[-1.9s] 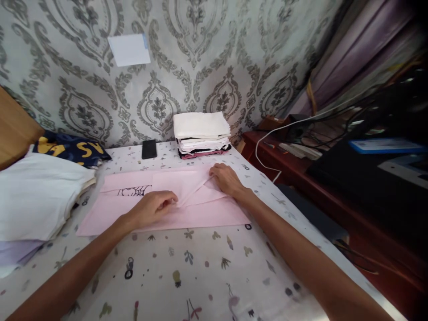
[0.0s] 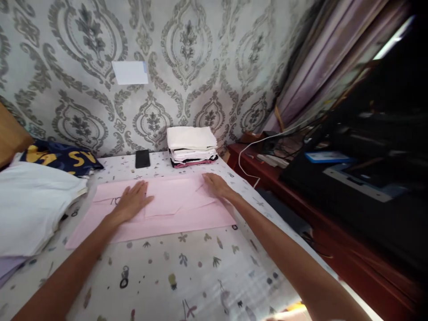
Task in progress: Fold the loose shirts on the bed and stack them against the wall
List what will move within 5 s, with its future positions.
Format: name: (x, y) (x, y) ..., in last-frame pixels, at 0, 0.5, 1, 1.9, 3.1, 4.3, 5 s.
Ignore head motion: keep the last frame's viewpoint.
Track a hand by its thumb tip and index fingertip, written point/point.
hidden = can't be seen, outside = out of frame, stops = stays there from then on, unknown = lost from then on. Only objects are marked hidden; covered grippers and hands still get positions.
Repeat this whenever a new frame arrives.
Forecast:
pink T-shirt: (159, 208) (157, 207) (157, 208) (160, 206) (161, 206) (183, 203) (182, 204)
left hand: (151, 196)/(147, 184) (121, 194)/(121, 184) (120, 194)/(122, 183) unknown
right hand: (204, 176)/(202, 177) (211, 178)/(205, 177) (222, 182)/(214, 178) (192, 185)/(194, 178) (91, 230)/(88, 227) (177, 207)/(175, 208) (184, 215)/(180, 212)

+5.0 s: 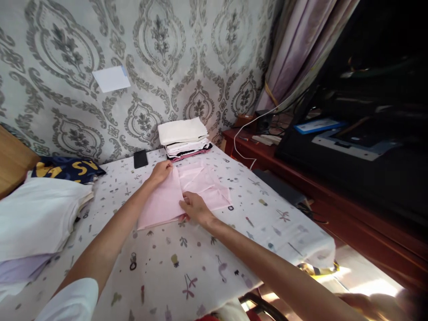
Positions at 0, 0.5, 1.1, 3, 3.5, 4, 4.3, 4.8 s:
left hand: (171, 169)/(174, 170) (170, 170)/(174, 168) (154, 214)/(160, 204) (157, 176)/(153, 172) (174, 184)/(173, 175) (187, 195)/(183, 181) (185, 197)/(186, 189) (158, 173)/(160, 176)
right hand: (179, 204)/(176, 202) (185, 206)/(181, 194) (167, 201)/(161, 195) unknown

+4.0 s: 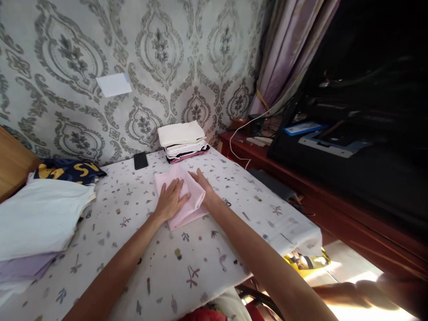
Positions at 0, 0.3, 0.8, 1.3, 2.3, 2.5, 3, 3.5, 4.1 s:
pink T-shirt: (183, 196) (184, 196) (179, 197) (179, 199) (183, 198) (183, 197) (184, 199) (150, 211) (159, 178)
left hand: (188, 193)/(184, 181) (186, 196)/(187, 188) (159, 174)/(160, 177) (190, 178)/(190, 171) (163, 196)/(159, 189) (158, 179)/(156, 173) (168, 194)/(163, 194) (123, 213)/(125, 210) (142, 185)/(139, 171)

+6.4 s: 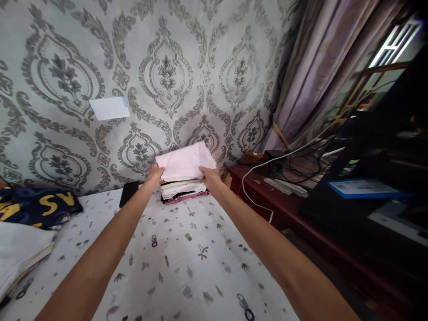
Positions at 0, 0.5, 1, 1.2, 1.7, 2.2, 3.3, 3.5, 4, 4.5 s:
pink T-shirt: (185, 163) (184, 168) (164, 180) stops
white FILA T-shirt: (17, 254) (17, 254) (17, 254) (17, 254) outside (86, 312) (148, 307) (126, 277) (138, 289) (140, 259)
left hand: (168, 166)/(165, 163) (161, 170)/(157, 166) (125, 299)/(141, 275) (64, 307)/(93, 278) outside unknown

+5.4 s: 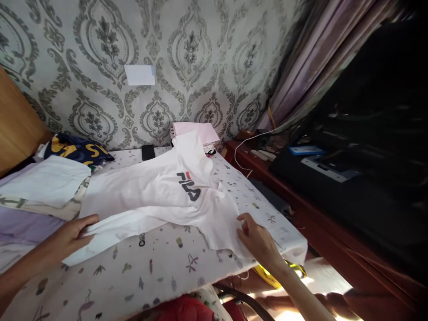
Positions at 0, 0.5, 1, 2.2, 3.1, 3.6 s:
white FILA T-shirt: (160, 196) (159, 205) (166, 216) (171, 213) stops
right hand: (241, 228)/(237, 221) (264, 225)/(267, 234) (262, 230)/(259, 227) (257, 200)/(252, 201) (221, 193)/(216, 193) (205, 166)/(203, 160)

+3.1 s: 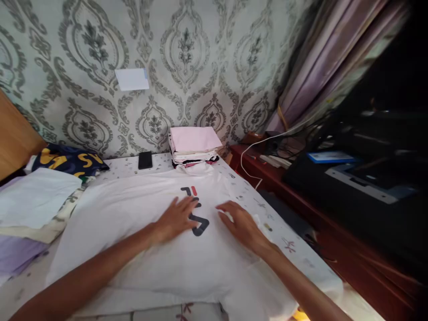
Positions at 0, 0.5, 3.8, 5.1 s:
white FILA T-shirt: (164, 236) (166, 233) (160, 247) (158, 244)
left hand: (197, 221)/(201, 202) (110, 188)/(111, 181) (98, 193)/(97, 199) (135, 205)/(139, 196)
right hand: (222, 211)/(216, 211) (206, 175)/(204, 168) (222, 169)/(223, 170) (228, 183)/(223, 183)

